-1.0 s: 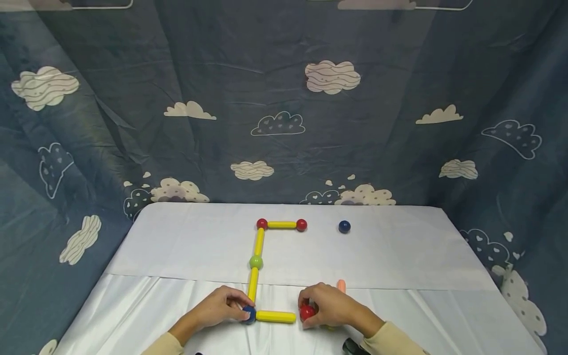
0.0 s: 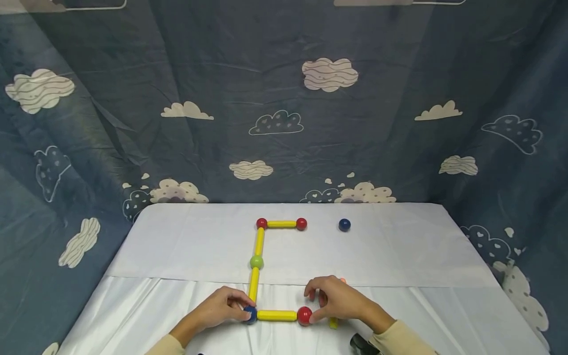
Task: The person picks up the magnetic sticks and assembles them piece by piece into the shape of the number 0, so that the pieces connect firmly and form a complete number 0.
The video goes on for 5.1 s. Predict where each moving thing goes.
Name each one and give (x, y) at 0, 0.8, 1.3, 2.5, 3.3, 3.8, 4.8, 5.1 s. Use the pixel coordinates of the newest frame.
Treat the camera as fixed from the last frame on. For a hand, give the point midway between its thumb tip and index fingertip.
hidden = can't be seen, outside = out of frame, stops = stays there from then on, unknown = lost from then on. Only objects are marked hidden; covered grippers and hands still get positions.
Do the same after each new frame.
yellow magnetic stick: (334, 309) (334, 310) (332, 310) (306, 278) (304, 284) stops
right hand: (314, 307) (334, 290) (333, 294) (310, 263) (307, 269) (308, 272) (318, 260) (339, 236)

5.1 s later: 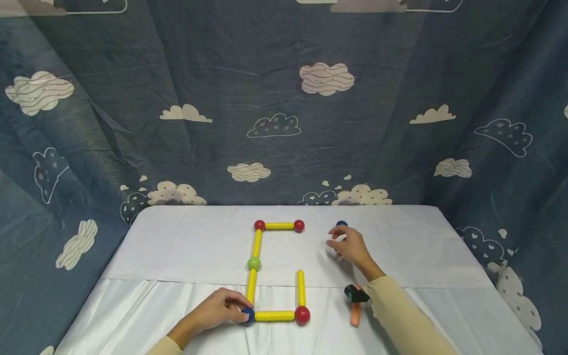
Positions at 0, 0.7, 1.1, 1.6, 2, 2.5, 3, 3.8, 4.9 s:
blue magnetic ball: (342, 226) (342, 226) (342, 227) (342, 226) (342, 227) (341, 227) (337, 231) (307, 253) (301, 263)
left hand: (260, 310) (260, 309) (266, 297) (309, 307) (315, 309) stops
right hand: (336, 237) (348, 222) (348, 223) (348, 222) (348, 223) (348, 223) (344, 227) (312, 248) (304, 260)

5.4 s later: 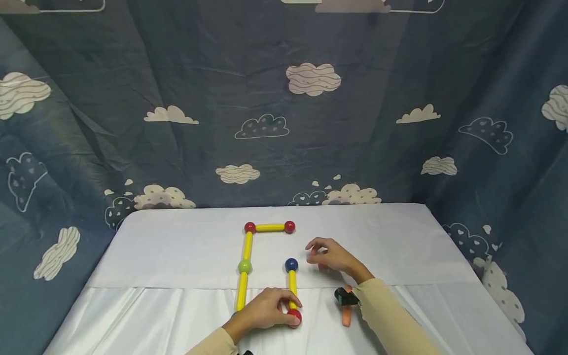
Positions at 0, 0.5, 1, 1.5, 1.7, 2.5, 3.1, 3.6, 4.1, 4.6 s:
orange magnetic stick: (347, 306) (347, 306) (347, 306) (347, 303) (345, 294) (312, 260) (293, 245) stops
right hand: (313, 253) (341, 275) (348, 283) (349, 288) (346, 281) (314, 247) (298, 235) stops

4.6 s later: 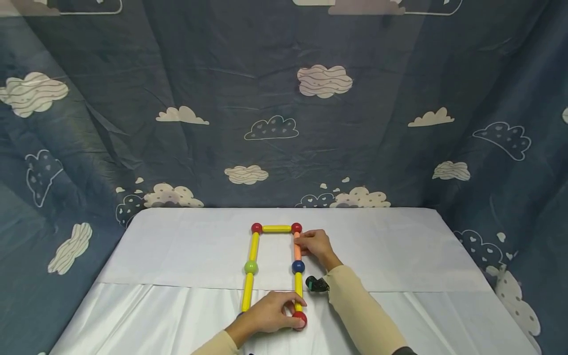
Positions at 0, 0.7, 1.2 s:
left hand: (312, 313) (257, 289) (257, 289)

